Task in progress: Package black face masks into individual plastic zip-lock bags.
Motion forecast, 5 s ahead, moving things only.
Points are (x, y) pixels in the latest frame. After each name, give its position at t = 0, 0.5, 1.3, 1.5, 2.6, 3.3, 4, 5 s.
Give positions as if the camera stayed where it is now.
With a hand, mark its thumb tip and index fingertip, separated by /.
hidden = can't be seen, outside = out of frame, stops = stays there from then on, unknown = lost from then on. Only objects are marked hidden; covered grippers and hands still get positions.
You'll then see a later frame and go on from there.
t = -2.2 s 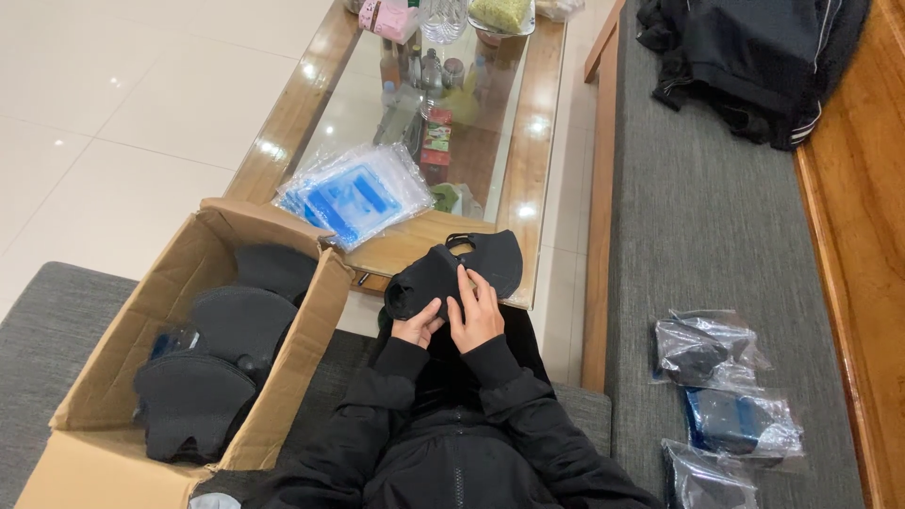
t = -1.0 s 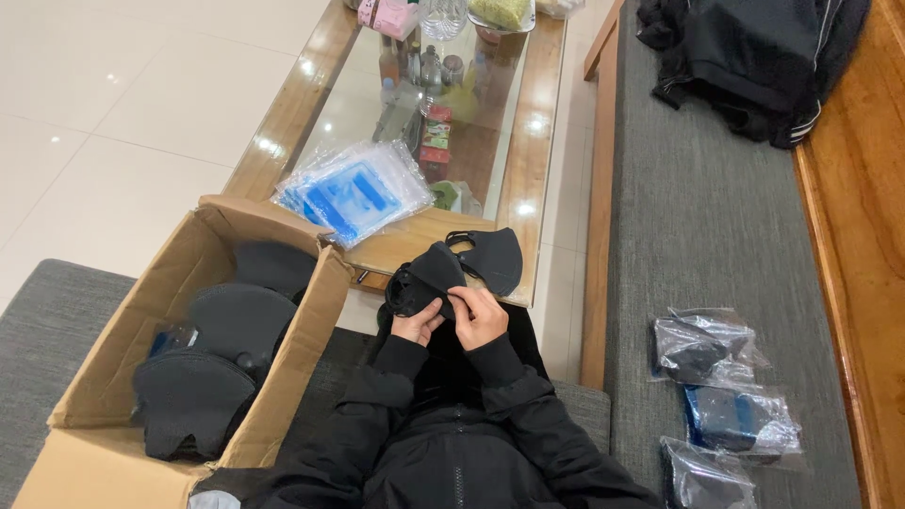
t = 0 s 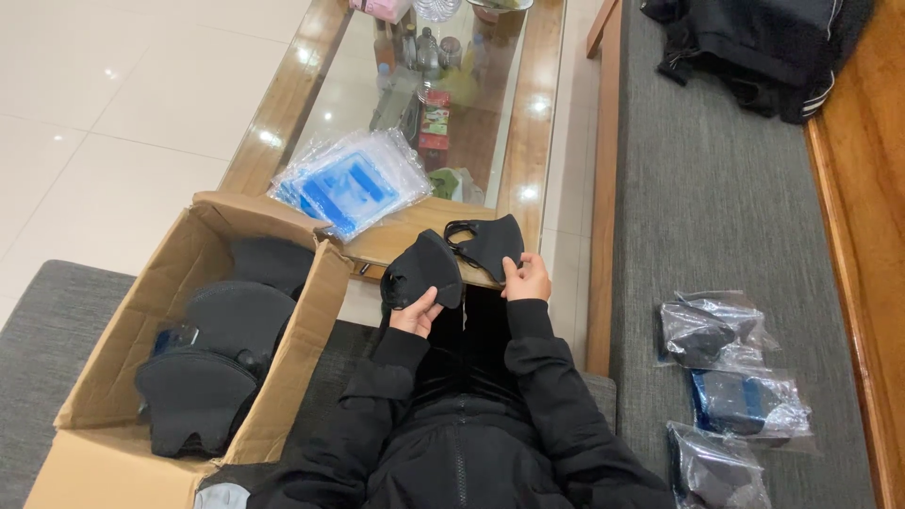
black face mask: hidden hidden (430, 278) (427, 277) (431, 272) (489, 241) (490, 246) (498, 248)
right hand: (507, 259)/(517, 259) (507, 259)/(517, 249) (453, 283)/(466, 251) (451, 286)/(464, 253) (458, 283)/(463, 276) (501, 260)/(504, 261) (504, 263)/(521, 245) (458, 287)/(467, 257)

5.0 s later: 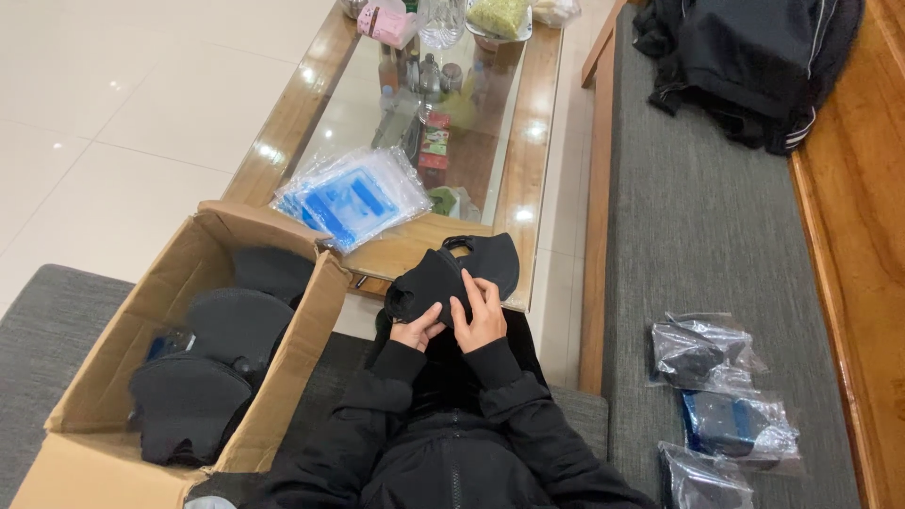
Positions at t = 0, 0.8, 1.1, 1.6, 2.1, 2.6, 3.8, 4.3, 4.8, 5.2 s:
black face mask: (430, 286) (430, 292) (427, 293) (432, 282) (460, 260) (486, 262) stops
right hand: (453, 300)/(464, 270) (447, 278)/(447, 265) (446, 280)/(450, 280) (448, 300)/(448, 291) (480, 281)/(485, 276) (501, 278)/(507, 275) (453, 299)/(465, 265) (453, 298)/(460, 270) (447, 301)/(453, 295) (450, 301)/(453, 293)

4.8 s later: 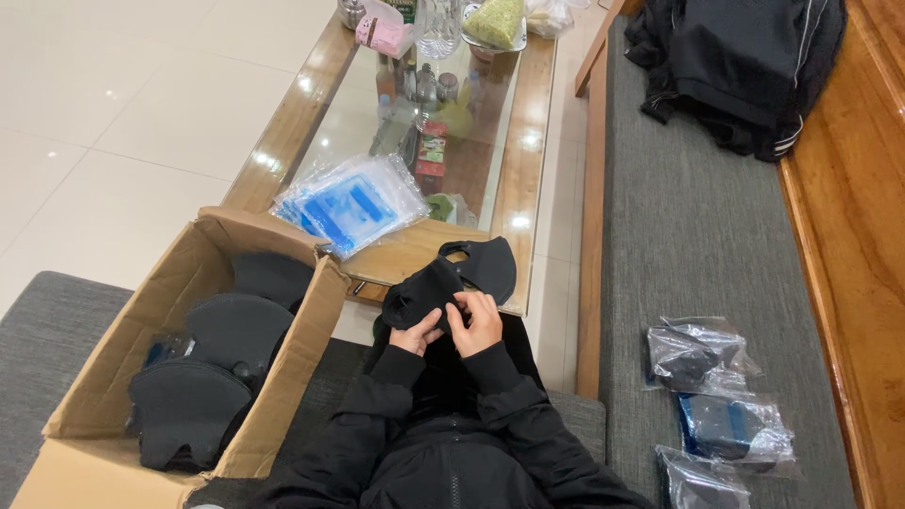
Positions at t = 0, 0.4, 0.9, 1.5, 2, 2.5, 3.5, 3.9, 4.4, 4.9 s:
black face mask: (428, 291) (429, 290) (434, 285) (483, 260) (485, 262) stops
right hand: (446, 304)/(452, 298) (449, 304)/(452, 296) (456, 298)/(458, 293) (499, 276)/(499, 278) (488, 280)/(503, 265) (489, 284)/(501, 269) (453, 293)/(460, 264) (452, 289)/(450, 287) (449, 303)/(451, 292) (454, 304)/(455, 298)

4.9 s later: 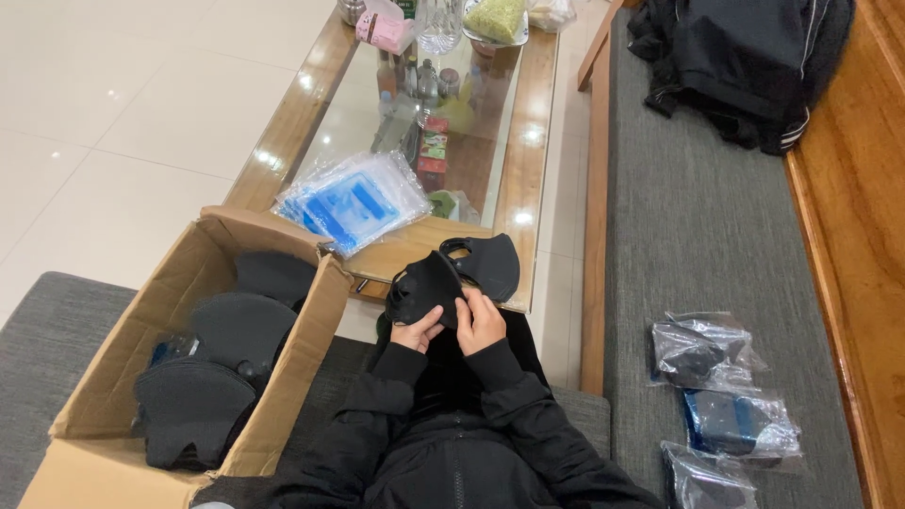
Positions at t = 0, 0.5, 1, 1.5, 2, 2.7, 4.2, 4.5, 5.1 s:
black face mask: (431, 284) (464, 259) (486, 261) (485, 261) (488, 263) (497, 262) (497, 262) (497, 262) hidden
black face mask: hidden hidden hidden hidden hidden (436, 295) (434, 285) (452, 269) (488, 259)
right hand: (456, 300)/(457, 294) (485, 278)/(489, 273) (502, 278)/(509, 273) (499, 277)/(512, 262) (494, 283)/(503, 268) (456, 287)/(464, 259) (452, 305)/(452, 297) (474, 286)/(482, 282) (503, 281)/(506, 283)

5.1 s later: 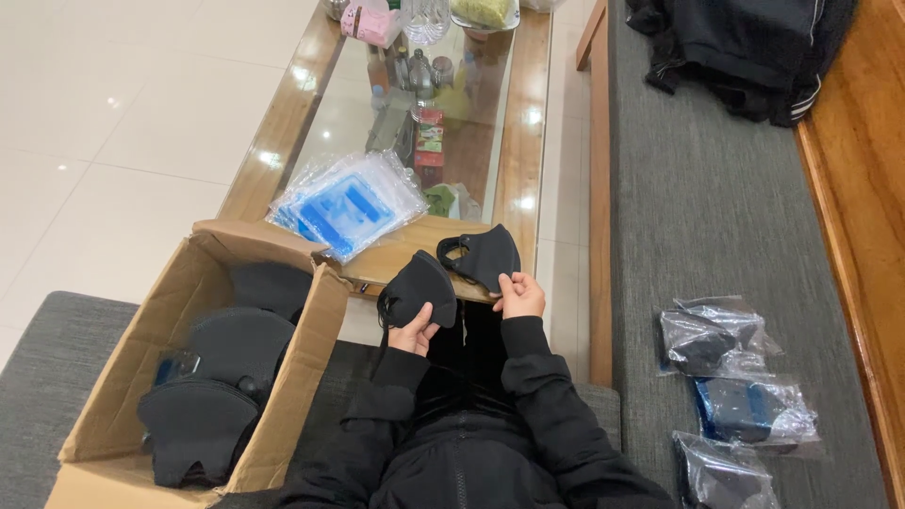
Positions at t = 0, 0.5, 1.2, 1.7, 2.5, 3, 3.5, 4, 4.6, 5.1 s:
stack of black face masks: (417, 293) (421, 295) (427, 299) (429, 301) (427, 309) (422, 304) (422, 307) (415, 294) stops
black face mask: hidden hidden (430, 297) (432, 298) (432, 305) (430, 295) (436, 287) (479, 255) stops
left hand: (435, 307)/(429, 301) (439, 311)/(431, 300) (442, 308)/(428, 292) (450, 316)/(433, 299) (458, 319)/(441, 303) (452, 315)/(433, 298) (451, 315)/(430, 300) (431, 308)/(426, 304) stops
right hand: (504, 277)/(507, 278) (494, 279)/(503, 264) (457, 292)/(468, 269) (452, 302)/(464, 266) (452, 296)/(457, 292) (455, 304)/(456, 297) (452, 298)/(447, 292) (492, 271)/(495, 272) (497, 272)/(501, 270) (496, 271)/(513, 252)

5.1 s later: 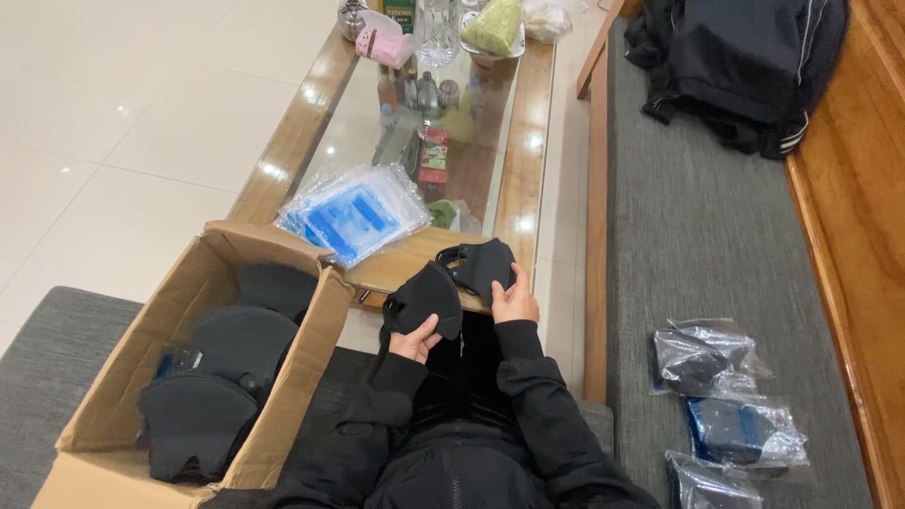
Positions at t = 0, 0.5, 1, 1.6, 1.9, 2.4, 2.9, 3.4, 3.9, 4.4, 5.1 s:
stack of black face masks: (423, 301) (432, 302) (438, 312) (429, 316) (424, 307) (427, 315) (422, 304) (424, 305) (432, 310) (439, 310) (439, 322)
black face mask: hidden (436, 298) (442, 309) (434, 311) (434, 298) (441, 296) (484, 268) (487, 268) (486, 267) (492, 272) (492, 272)
left hand: (437, 317)/(427, 308) (444, 320)/(428, 309) (456, 329)/(433, 312) (455, 325)/(431, 309) (444, 316)/(426, 303) (443, 322)/(432, 310) (435, 322)/(424, 312) (436, 318)/(425, 309) (450, 323)/(436, 306) (454, 324)/(436, 309) (463, 333)/(444, 313)
right hand: (497, 283)/(514, 266) (448, 307)/(463, 277) (460, 302)/(466, 271) (454, 303)/(457, 297) (450, 316)/(452, 308) (462, 301)/(461, 295) (502, 284)/(510, 276) (493, 285)/(510, 259) (482, 291)/(492, 271) (461, 314)/(476, 281) (464, 304)/(463, 287)

